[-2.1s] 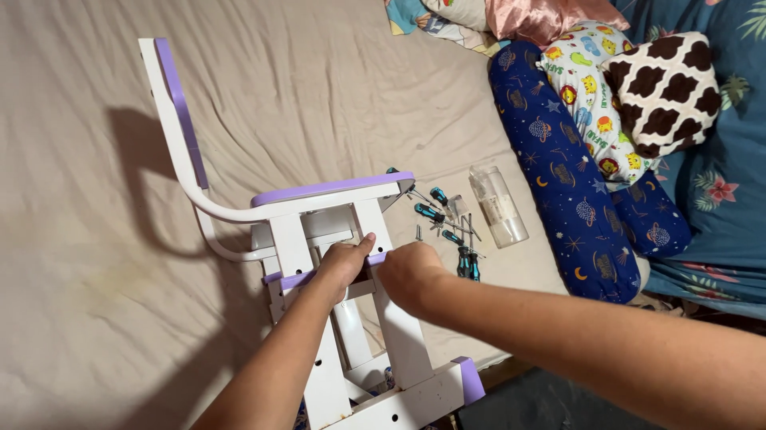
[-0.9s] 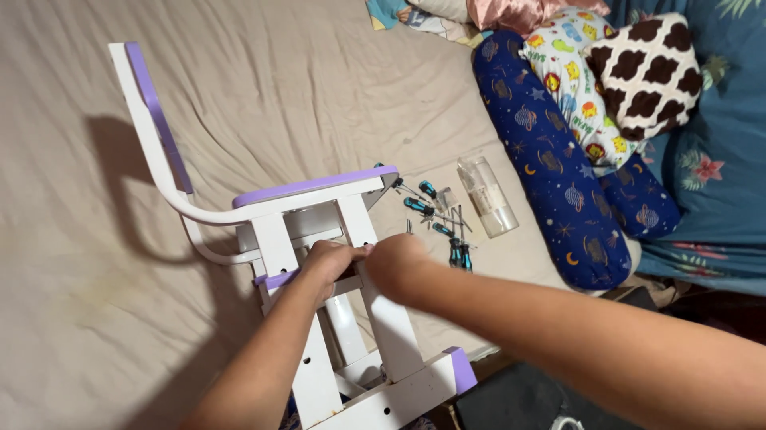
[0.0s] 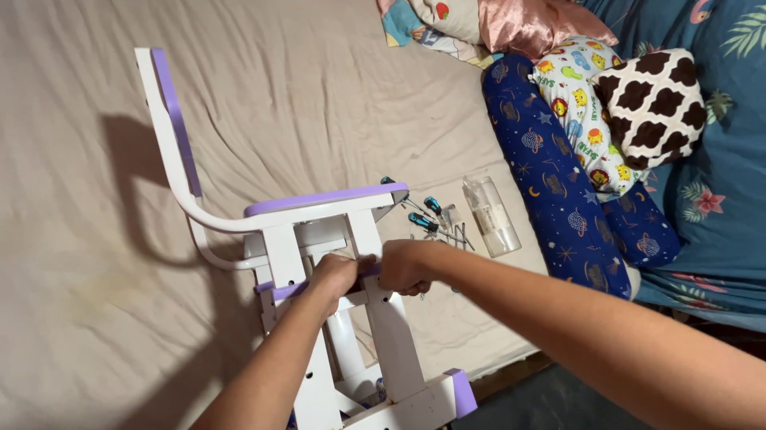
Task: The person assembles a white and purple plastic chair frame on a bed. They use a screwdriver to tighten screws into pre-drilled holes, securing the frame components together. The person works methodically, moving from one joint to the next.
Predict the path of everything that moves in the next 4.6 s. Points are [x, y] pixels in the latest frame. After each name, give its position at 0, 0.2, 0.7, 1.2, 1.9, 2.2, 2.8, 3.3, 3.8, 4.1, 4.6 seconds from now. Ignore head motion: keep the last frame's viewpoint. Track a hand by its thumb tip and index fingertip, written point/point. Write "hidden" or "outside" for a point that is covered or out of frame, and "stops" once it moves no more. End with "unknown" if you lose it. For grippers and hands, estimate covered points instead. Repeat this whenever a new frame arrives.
teal and black screwdriver: hidden hidden [401, 274] [405, 280] [411, 287] [407, 286] [400, 284] [405, 285] [411, 286] [398, 275] [405, 276]
right hand: [394, 284]/[400, 292] [394, 296]/[385, 271] [382, 272]/[381, 284] [395, 292]/[412, 294] [385, 282]/[391, 296] [390, 297]/[399, 302] [387, 279]/[386, 289] [406, 302]/[404, 297] [397, 272]/[396, 288] [390, 290]/[385, 289] [401, 281]/[383, 280]

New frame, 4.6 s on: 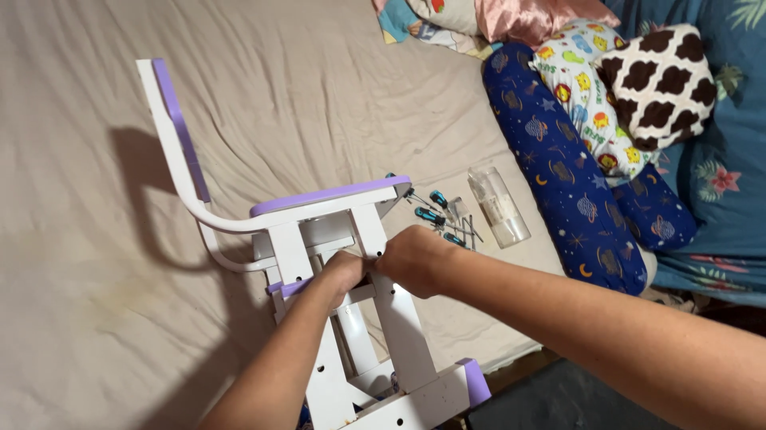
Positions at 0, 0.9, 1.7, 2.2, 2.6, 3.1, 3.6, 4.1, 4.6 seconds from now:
left hand: [382, 260]/[381, 273] [379, 247]/[368, 261] [377, 251]/[377, 268] [383, 246]/[377, 271] [380, 246]/[380, 271] [381, 244]/[376, 264] [380, 247]/[377, 270] stops
right hand: [408, 271]/[391, 271] [404, 268]/[411, 287] [408, 279]/[406, 279] [396, 272]/[417, 282] [397, 275]/[404, 283] [407, 277]/[407, 277] [387, 268]/[404, 282] [402, 272]/[408, 280] [416, 289]/[416, 284]

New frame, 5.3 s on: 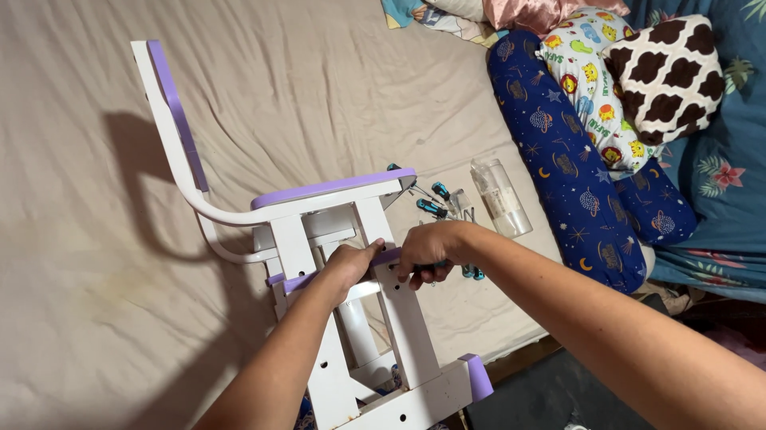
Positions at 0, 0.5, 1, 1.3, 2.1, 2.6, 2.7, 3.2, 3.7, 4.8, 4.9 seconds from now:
left hand: [382, 242]/[376, 269] [384, 242]/[380, 267] [383, 246]/[373, 262] [381, 248]/[379, 259] [384, 248]/[379, 267] [384, 251]/[379, 269] [384, 247]/[383, 265] [385, 246]/[381, 270] [383, 248]/[386, 257] [387, 250]/[381, 273] [387, 251]/[381, 273]
right hand: [398, 278]/[405, 284] [409, 277]/[419, 282] [411, 266]/[411, 265] [406, 258]/[400, 268] [407, 282]/[409, 287] [408, 271]/[410, 272] [399, 274]/[409, 275] [405, 277]/[392, 257] [391, 263]/[408, 274] [413, 275]/[422, 278] [415, 273]/[411, 274]

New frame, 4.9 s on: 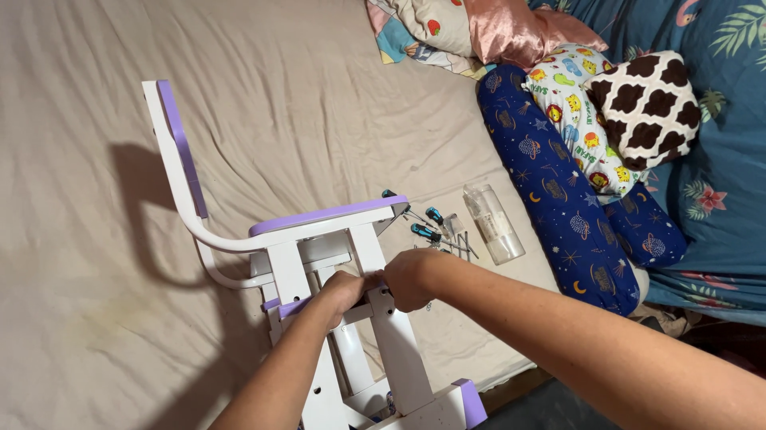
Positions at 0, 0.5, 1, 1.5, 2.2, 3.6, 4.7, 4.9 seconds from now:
teal and black screwdriver: hidden hidden hidden [392, 298] hidden hidden [415, 298] [412, 302]
left hand: [383, 274]/[378, 297] [385, 278]/[375, 298] [372, 272]/[374, 282] [373, 286]/[372, 295] [384, 273]/[380, 292] [384, 273]/[378, 295] [388, 285]/[381, 288] [389, 285]/[383, 286]
right hand: [411, 297]/[408, 298] [414, 304]/[406, 298] [349, 276]/[399, 283] [377, 276]/[389, 286] [392, 306]/[407, 316] [405, 299]/[404, 294] [405, 281]/[408, 300] [397, 294]/[405, 317]

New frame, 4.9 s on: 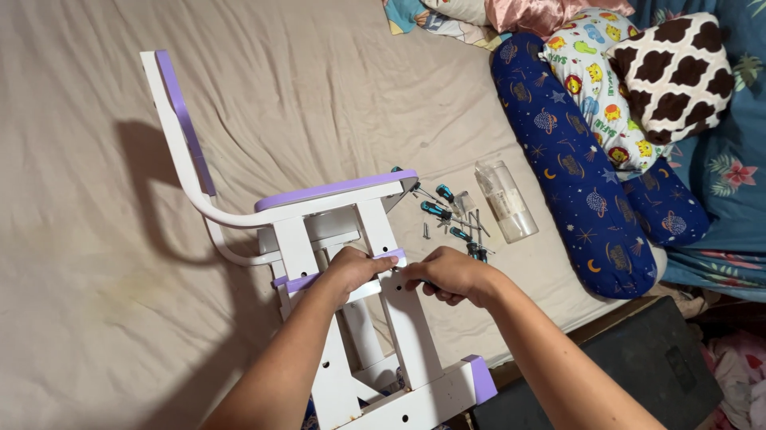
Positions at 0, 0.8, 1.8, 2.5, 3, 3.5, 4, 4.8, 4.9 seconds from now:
teal and black screwdriver: [419, 278] [411, 263] hidden [404, 266] [399, 268] [402, 269] [406, 270] [396, 264] hidden
left hand: [396, 262]/[390, 264] [397, 260]/[386, 271] [397, 261]/[388, 275] [390, 257]/[383, 278] [397, 256]/[386, 279] [391, 258]/[387, 277] [390, 259]/[381, 278] [388, 256]/[384, 270] [386, 250]/[383, 268]
right hand: [403, 271]/[412, 294] [405, 283]/[406, 286] [406, 273]/[414, 281] [413, 283]/[424, 291] [418, 280]/[427, 288] [418, 283]/[414, 280] [419, 284]/[394, 275] [397, 278]/[412, 292] [406, 284]/[416, 293]

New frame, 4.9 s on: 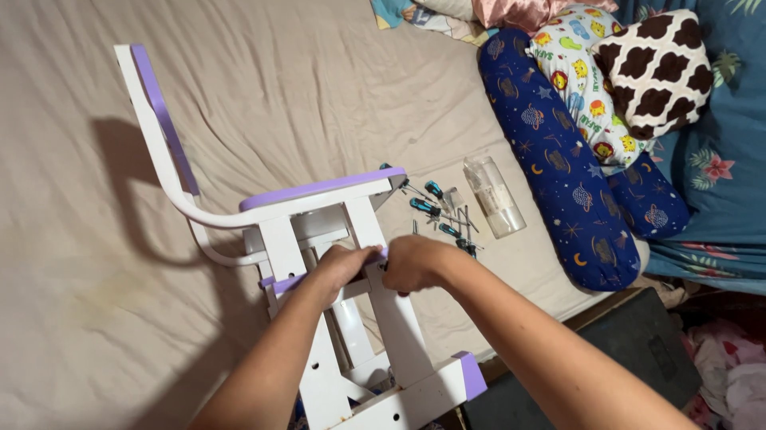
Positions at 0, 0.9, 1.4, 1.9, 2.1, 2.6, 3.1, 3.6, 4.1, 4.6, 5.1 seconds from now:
left hand: [377, 249]/[374, 267] [373, 241]/[364, 258] [377, 263]/[368, 273] [385, 260]/[376, 277] [388, 263]/[377, 277] [384, 261]/[378, 277] [389, 265]/[380, 271] [389, 263]/[378, 279] [379, 266]/[373, 274] [386, 261]/[379, 271] [372, 253]/[369, 280]
right hand: [397, 283]/[407, 291] [407, 276]/[410, 277] [384, 262]/[393, 273] [393, 267]/[403, 276] [392, 272]/[395, 283] [397, 278]/[400, 289] [398, 276]/[400, 287] [405, 277]/[408, 282] [411, 278]/[408, 278] [394, 261]/[396, 275] [406, 281]/[413, 279]

